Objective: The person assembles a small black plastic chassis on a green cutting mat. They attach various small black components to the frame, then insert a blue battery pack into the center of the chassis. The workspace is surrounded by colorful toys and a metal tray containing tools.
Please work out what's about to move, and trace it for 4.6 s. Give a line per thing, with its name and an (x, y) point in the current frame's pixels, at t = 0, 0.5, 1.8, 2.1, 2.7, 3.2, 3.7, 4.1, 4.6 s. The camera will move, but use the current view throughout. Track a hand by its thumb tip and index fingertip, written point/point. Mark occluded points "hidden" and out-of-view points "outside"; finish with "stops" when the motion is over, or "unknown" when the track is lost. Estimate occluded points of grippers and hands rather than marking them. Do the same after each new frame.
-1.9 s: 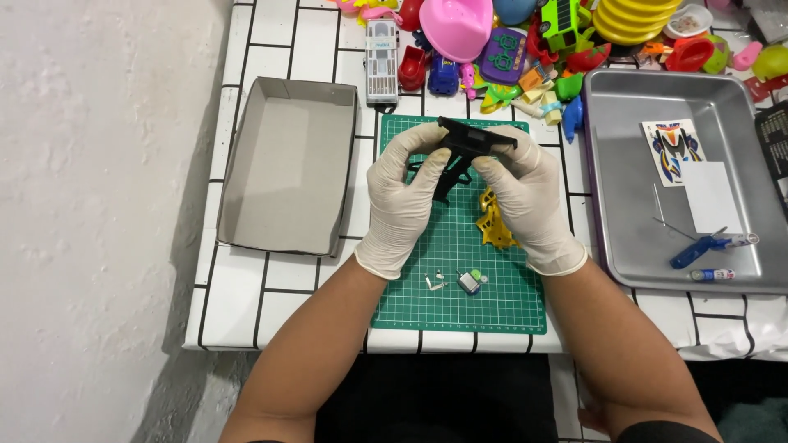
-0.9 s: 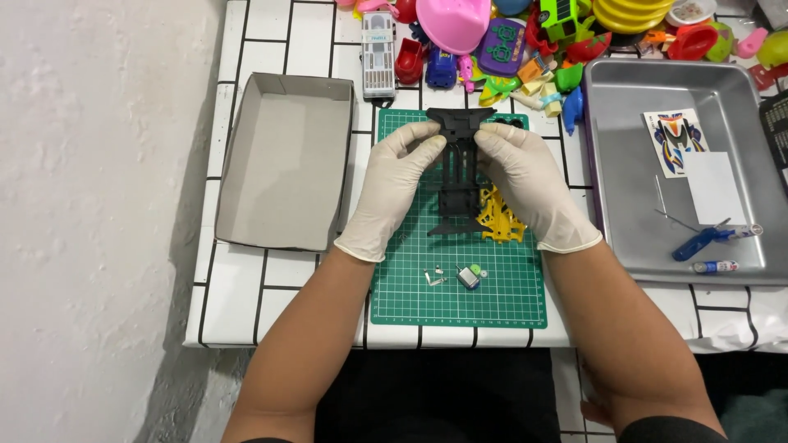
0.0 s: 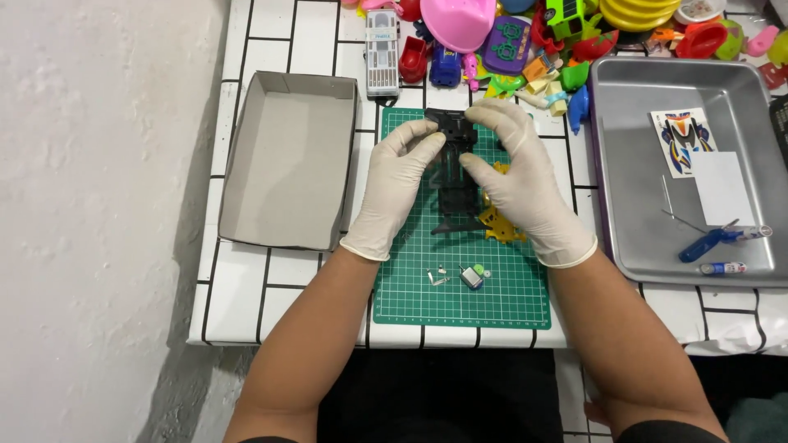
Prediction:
black plastic chassis: (456, 170) (456, 175) (457, 179) (457, 179) (462, 183) (464, 188) (465, 189) (457, 181) (452, 180)
left hand: (444, 135)/(439, 125) (450, 140)/(445, 130) (450, 145)/(443, 134) (451, 145)/(444, 134) (454, 148)/(446, 135) (459, 149)/(449, 136) (462, 151)/(450, 138) (450, 144)/(444, 133) (447, 143)/(444, 135)
right hand: (461, 155)/(469, 110) (461, 152)/(463, 125) (468, 153)/(461, 130) stops

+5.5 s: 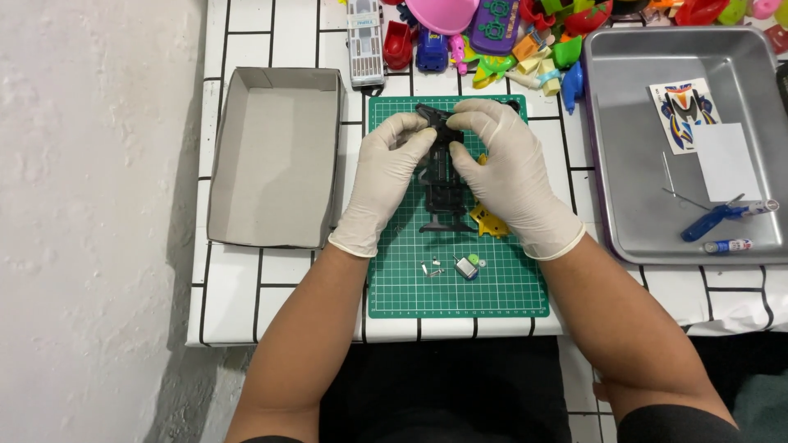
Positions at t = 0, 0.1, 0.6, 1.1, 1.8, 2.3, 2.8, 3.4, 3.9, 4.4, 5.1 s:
black plastic chassis: (442, 170) (440, 170) (438, 173) (437, 172) (434, 175) (432, 195) stops
left hand: (435, 133)/(433, 124) (434, 133)/(432, 124) (436, 143)/(433, 122) (435, 142)/(432, 124) (399, 122)/(398, 105) (385, 115)/(385, 95) (388, 121)/(389, 95) (398, 121)/(406, 109) (408, 126)/(416, 121) (417, 131)/(424, 124) (412, 124)/(422, 112)
right hand: (457, 143)/(448, 123) (458, 142)/(450, 123) (460, 142)/(453, 126) (458, 144)/(452, 125) (455, 147)/(450, 134) (443, 168)/(440, 153) (442, 170)/(438, 151) (472, 134)/(462, 124) (506, 106)/(495, 128) (481, 119)/(472, 109) (476, 124)/(469, 111)

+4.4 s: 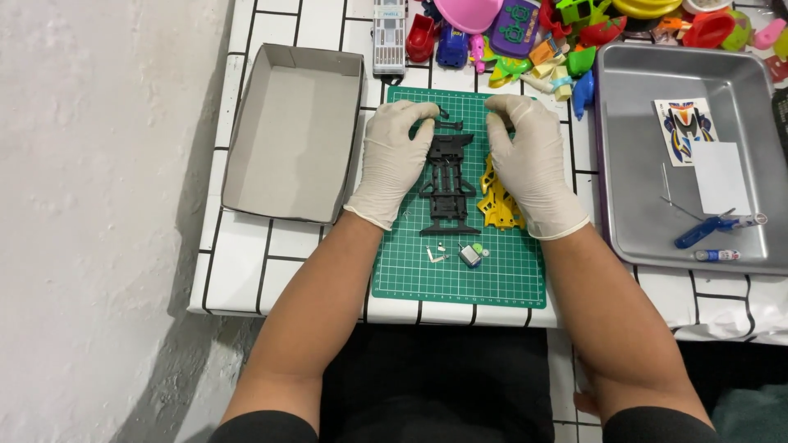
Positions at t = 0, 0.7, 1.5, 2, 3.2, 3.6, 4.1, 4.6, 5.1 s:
small metal contact clip: (441, 247) (441, 247) (441, 247) hidden hidden hidden (473, 139) stops
left hand: (432, 120)/(439, 114) (431, 108)/(442, 98) (433, 110)/(444, 106) (428, 102)/(437, 101) (462, 139)/(472, 134) (471, 145)/(478, 135) (471, 136)/(473, 127) (475, 138)/(477, 127) (478, 134)/(476, 114)
right hand: (496, 112)/(487, 102) (491, 115)/(485, 102) (473, 130)/(467, 127) (439, 232)/(444, 232) (479, 142)/(481, 140) (477, 143)/(478, 139) (484, 138)/(484, 126) (480, 143)/(478, 140) (474, 143)/(476, 143)

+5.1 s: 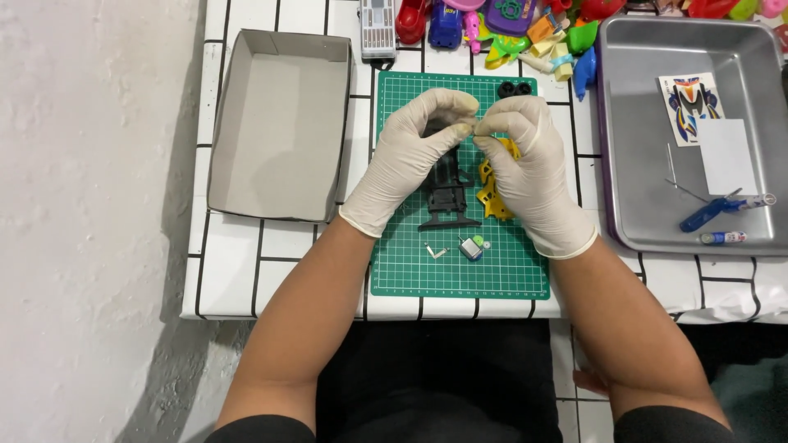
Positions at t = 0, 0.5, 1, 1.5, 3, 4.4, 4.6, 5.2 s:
small metal contact clip: (474, 128) (473, 128) hidden hidden hidden (432, 189) stops
left hand: (479, 121)/(478, 99) (478, 126)/(476, 102) (439, 186)/(442, 133) (437, 209)/(437, 148) (441, 213)/(435, 162) (439, 213)/(433, 161) (438, 214)/(431, 161) (433, 210)/(431, 159)
right hand: (475, 130)/(478, 131) (475, 135)/(478, 135) (454, 176)/(454, 173) (446, 193)/(448, 190) (447, 185)/(442, 179) (456, 174)/(447, 173) (453, 170)/(443, 169) (467, 160)/(452, 158)

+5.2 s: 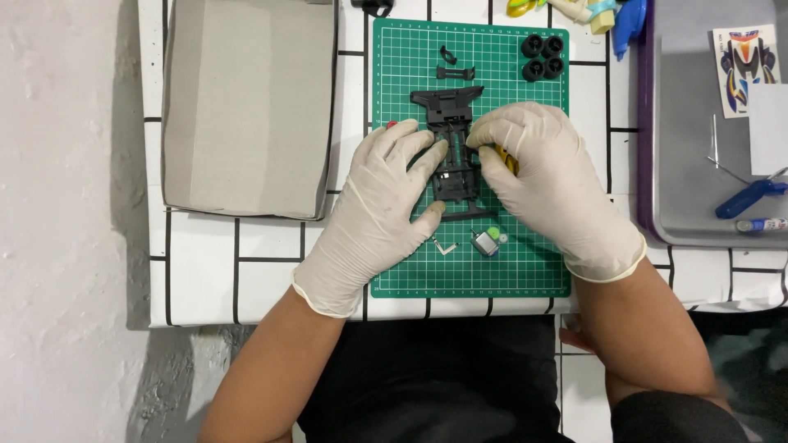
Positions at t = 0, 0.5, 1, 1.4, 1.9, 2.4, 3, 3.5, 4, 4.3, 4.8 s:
left hand: (445, 205)/(445, 143) (438, 207)/(446, 148) (439, 207)/(445, 148) (440, 208)/(444, 146) (438, 206)/(444, 146) (439, 204)/(443, 145) (438, 204)/(445, 146) (440, 205)/(447, 149) (423, 159)/(429, 139) (429, 165)/(439, 156) (433, 179)/(446, 176)
right hand: (490, 147)/(471, 144) (488, 150)/(469, 137) (468, 159)/(460, 134) (471, 161)/(458, 130) (471, 162)/(459, 133) (472, 161)/(459, 125) (472, 162)/(460, 127) (474, 162)/(461, 129) (484, 148)/(476, 129) (492, 137)/(487, 136) (471, 245)/(481, 236)

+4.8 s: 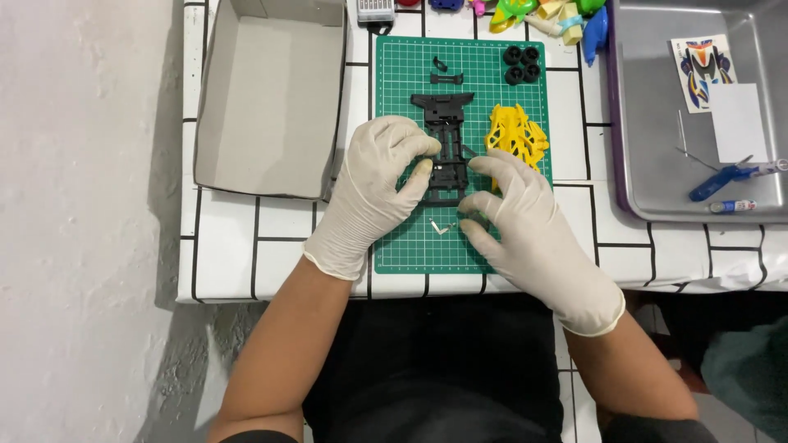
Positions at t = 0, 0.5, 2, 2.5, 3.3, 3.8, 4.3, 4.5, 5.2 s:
L-shaped metal contact strip: (441, 230) (441, 230) (457, 175) (456, 175) hidden hidden (447, 173) (453, 174) hidden
left hand: (424, 155)/(435, 152) (428, 170)/(440, 167) (458, 185)/(461, 176) (458, 185)/(463, 174) (452, 172)/(460, 164) (456, 174)/(460, 169) (454, 172)/(458, 151) (438, 163)/(446, 123) (436, 191)/(444, 120)
right hand: (462, 220)/(470, 211) (459, 225)/(464, 223) (462, 159)/(463, 169) (465, 161)/(464, 171) (462, 156)/(469, 157) (470, 162)/(461, 152) (454, 168)/(459, 170) (461, 166)/(467, 167) (461, 168)/(460, 169)

